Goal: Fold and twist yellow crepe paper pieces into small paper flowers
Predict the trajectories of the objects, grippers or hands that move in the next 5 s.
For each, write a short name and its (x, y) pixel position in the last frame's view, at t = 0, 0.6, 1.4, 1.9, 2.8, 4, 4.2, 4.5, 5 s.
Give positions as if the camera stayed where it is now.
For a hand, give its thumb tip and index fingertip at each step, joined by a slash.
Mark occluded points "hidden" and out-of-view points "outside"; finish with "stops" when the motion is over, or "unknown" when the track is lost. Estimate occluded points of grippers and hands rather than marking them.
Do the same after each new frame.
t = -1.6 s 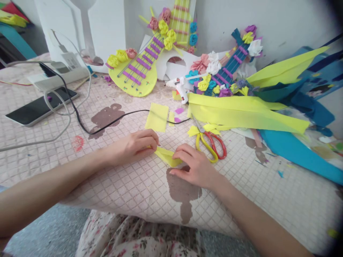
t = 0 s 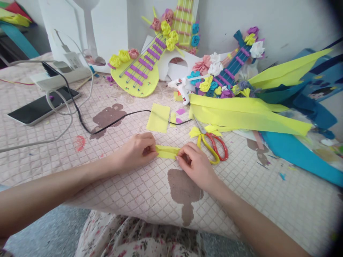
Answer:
left hand: (156, 151)/(153, 155) (156, 152)/(151, 155) (155, 151)/(151, 155) (155, 153)/(150, 155) (154, 153)/(158, 147) (162, 154)/(159, 150) (155, 153)/(159, 149) (157, 153)/(161, 154) (159, 155)/(163, 150)
right hand: (180, 158)/(181, 161) (179, 156)/(181, 159) (179, 156)/(182, 160) (179, 157)/(182, 160) (182, 157)/(180, 157) (179, 156)/(176, 155) stops

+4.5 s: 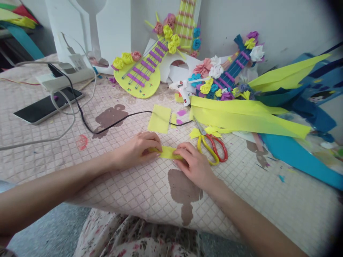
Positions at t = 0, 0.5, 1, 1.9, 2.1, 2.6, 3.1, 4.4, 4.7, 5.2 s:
yellow crepe paper strip: (167, 152) (167, 151) (169, 150) (167, 149) (166, 149) (170, 147) (176, 149) (175, 147) (173, 145) (175, 144)
left hand: (157, 153)/(162, 154) (159, 155)/(164, 151) (160, 150)/(160, 153) (155, 144)/(154, 145) (153, 144)/(154, 145) (175, 152)/(173, 144) (174, 151)/(171, 152) (170, 148)/(171, 150) (167, 144)/(169, 146) (167, 145)/(168, 144)
right hand: (177, 159)/(173, 157) (178, 157)/(174, 156) (179, 155)/(176, 157) (181, 150)/(182, 151) (181, 149)/(182, 151) (183, 150)/(184, 153) (176, 154)/(178, 153) (178, 153)/(178, 148) (183, 148)/(181, 151) (186, 147)/(184, 149)

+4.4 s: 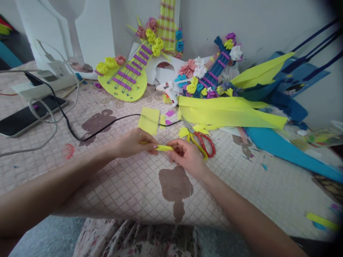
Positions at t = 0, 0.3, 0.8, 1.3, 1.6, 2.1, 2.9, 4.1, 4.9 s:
yellow crepe paper strip: (164, 148) (162, 146) (163, 145) (163, 145) (170, 125) (190, 128) (187, 129) hidden hidden
yellow crepe paper rectangle: (149, 121) (149, 121) (149, 121) (149, 121) (149, 121) (149, 121) (149, 121) (155, 141) (153, 146)
left hand: (158, 149)/(160, 151) (156, 145)/(158, 148) (156, 147)/(157, 145) (155, 141)/(153, 145) (161, 124)/(159, 130) (191, 126)/(189, 129) (186, 128)/(185, 132) (143, 153)/(150, 153) (151, 161)/(150, 165)
right hand: (166, 154)/(167, 149) (171, 147)/(170, 151) (174, 147)/(173, 149) (176, 147)/(174, 149) (198, 140)/(203, 138) (197, 145)/(200, 137) (198, 146)/(200, 139) (167, 154)/(160, 150) (166, 161)/(165, 163)

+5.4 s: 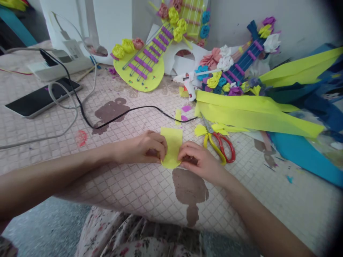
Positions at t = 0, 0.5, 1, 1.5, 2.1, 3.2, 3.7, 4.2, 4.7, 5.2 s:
left hand: (163, 160)/(162, 163) (165, 156)/(165, 157) (165, 154)/(165, 157) (164, 153)/(163, 156) (164, 154)/(164, 155) (164, 154)/(163, 156) (166, 155)/(164, 155) (164, 154)/(165, 155) (166, 155)/(166, 149) (171, 160)/(169, 160)
right hand: (181, 164)/(180, 164) (178, 159)/(180, 160) (177, 160)/(178, 159) (179, 157)/(179, 159) (178, 157)/(178, 159) (175, 161)/(174, 158) (175, 157)/(175, 158) (173, 163)/(174, 158) stops

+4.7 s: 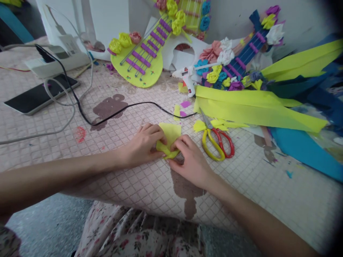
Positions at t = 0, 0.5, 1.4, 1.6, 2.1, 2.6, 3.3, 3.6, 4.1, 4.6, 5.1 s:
yellow crepe paper rectangle: (170, 140) (170, 138) (171, 140) (171, 141) (170, 141) (167, 142) (173, 148) (182, 134) (171, 141) (171, 152) (169, 142)
left hand: (164, 151)/(164, 145) (169, 155)/(167, 156) (170, 157)/(167, 154) (169, 157)/(166, 154) (162, 148)/(166, 148) (163, 128)/(161, 122) (177, 133)/(173, 130) (168, 145)/(167, 142) (163, 131)/(160, 132) (164, 131)/(163, 133) (164, 128)/(164, 120)
right hand: (170, 158)/(172, 154) (171, 158)/(171, 153) (179, 152)/(179, 148) (184, 148)/(181, 147) (167, 159)/(173, 150) (176, 150)/(177, 147) (183, 137)/(185, 140) (198, 128)/(198, 130) (184, 139)/(187, 128) (180, 145)/(181, 132) (187, 142)/(182, 132)

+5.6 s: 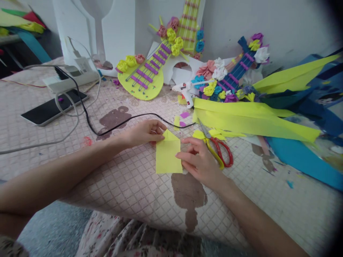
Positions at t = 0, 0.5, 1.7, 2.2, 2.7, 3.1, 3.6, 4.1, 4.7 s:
yellow crepe paper rectangle: (169, 153) (175, 146) stops
left hand: (165, 138)/(166, 132) (169, 169)/(174, 152) (164, 160)/(166, 163) (168, 156)/(168, 158) (167, 153)/(167, 155) (168, 153)/(167, 156) (167, 153)/(166, 155) (168, 154)/(168, 154) (166, 155)/(168, 156)
right hand: (186, 160)/(177, 159) (186, 154)/(185, 154) (183, 162)/(181, 163) (179, 161)/(180, 162) (179, 160)/(180, 162) (179, 160)/(180, 162) (180, 159)/(180, 161) (179, 160)/(180, 162) (179, 159)/(177, 159)

